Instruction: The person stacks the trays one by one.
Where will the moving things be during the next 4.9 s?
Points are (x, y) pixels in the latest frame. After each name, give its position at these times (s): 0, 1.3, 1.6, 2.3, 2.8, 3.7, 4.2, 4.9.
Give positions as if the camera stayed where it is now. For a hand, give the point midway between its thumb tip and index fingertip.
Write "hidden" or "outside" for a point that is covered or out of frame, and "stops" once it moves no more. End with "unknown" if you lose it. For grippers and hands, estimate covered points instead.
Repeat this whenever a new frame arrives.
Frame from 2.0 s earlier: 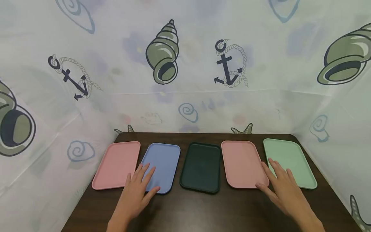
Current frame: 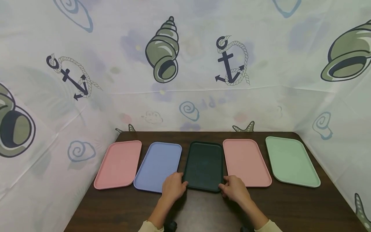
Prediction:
left hand: (181, 178) (179, 178) (179, 178) (178, 178) (178, 178) (181, 181) (217, 189) (227, 187)
right hand: (217, 181) (216, 178) (215, 177) (215, 177) (214, 178) (229, 179) (265, 176) (265, 178)

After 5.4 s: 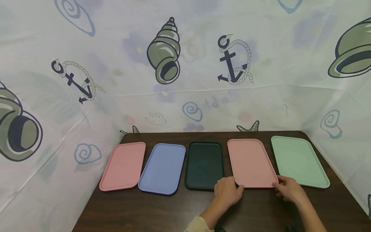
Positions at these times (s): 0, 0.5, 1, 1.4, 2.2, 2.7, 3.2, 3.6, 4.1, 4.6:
pink tray: (252, 163) (252, 163) (252, 164) (253, 165) (256, 157) (239, 154) (218, 156) (210, 159) (205, 161) (204, 163)
left hand: (233, 187) (233, 185) (231, 184) (232, 185) (230, 175) (213, 174) (195, 178) (186, 179) (181, 179) (181, 180)
right hand: (270, 179) (270, 180) (270, 182) (272, 183) (274, 176) (257, 175) (236, 177) (224, 179) (218, 179) (216, 180)

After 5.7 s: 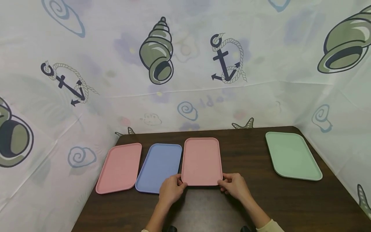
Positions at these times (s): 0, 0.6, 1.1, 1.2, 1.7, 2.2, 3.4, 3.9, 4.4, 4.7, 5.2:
pink tray: (202, 161) (203, 161) (204, 161) (204, 162) (210, 158) stops
left hand: (180, 180) (180, 180) (180, 179) (180, 180) (177, 182) (145, 186) (134, 185) (135, 187) (136, 190) stops
right hand: (215, 178) (215, 179) (216, 179) (216, 179) (217, 177) (205, 181) (170, 190) (169, 186) (172, 186) stops

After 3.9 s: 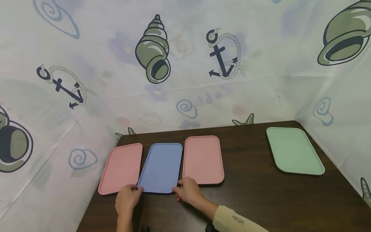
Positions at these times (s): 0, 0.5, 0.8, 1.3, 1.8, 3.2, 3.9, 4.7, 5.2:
blue tray: (161, 168) (161, 169) (161, 170) (160, 172) (160, 170) (188, 157) (203, 156) stops
left hand: (136, 188) (137, 190) (138, 191) (137, 193) (138, 194) (167, 180) (181, 174) stops
right hand: (170, 185) (173, 186) (174, 185) (174, 186) (176, 182) (207, 173) (219, 173) stops

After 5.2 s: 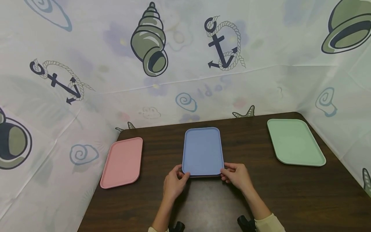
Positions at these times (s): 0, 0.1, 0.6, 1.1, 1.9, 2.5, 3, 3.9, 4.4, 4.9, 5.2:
mint green tray: (295, 142) (295, 142) (295, 142) (295, 142) (295, 142) (295, 142) (294, 142) (294, 143) (292, 146) (291, 148) (291, 150)
left hand: (181, 169) (181, 169) (181, 170) (182, 172) (191, 187) (231, 192) (254, 172) (265, 156) (267, 157) (266, 160) (263, 161)
right hand: (217, 167) (217, 167) (217, 167) (217, 167) (239, 167) (300, 161) (323, 161) (317, 164) (310, 167) (309, 173) (308, 174)

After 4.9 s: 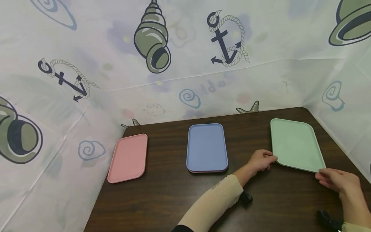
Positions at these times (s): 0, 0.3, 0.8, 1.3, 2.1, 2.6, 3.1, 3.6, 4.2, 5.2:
mint green tray: (296, 144) (296, 146) (291, 140) (274, 134) (230, 132) (214, 134) (207, 139) (207, 143) stops
left hand: (270, 156) (267, 158) (260, 152) (245, 153) (206, 154) (190, 155) (183, 159) (183, 161) stops
right hand: (314, 170) (313, 170) (309, 165) (295, 159) (250, 154) (231, 157) (223, 160) (222, 162) (222, 164) (221, 165)

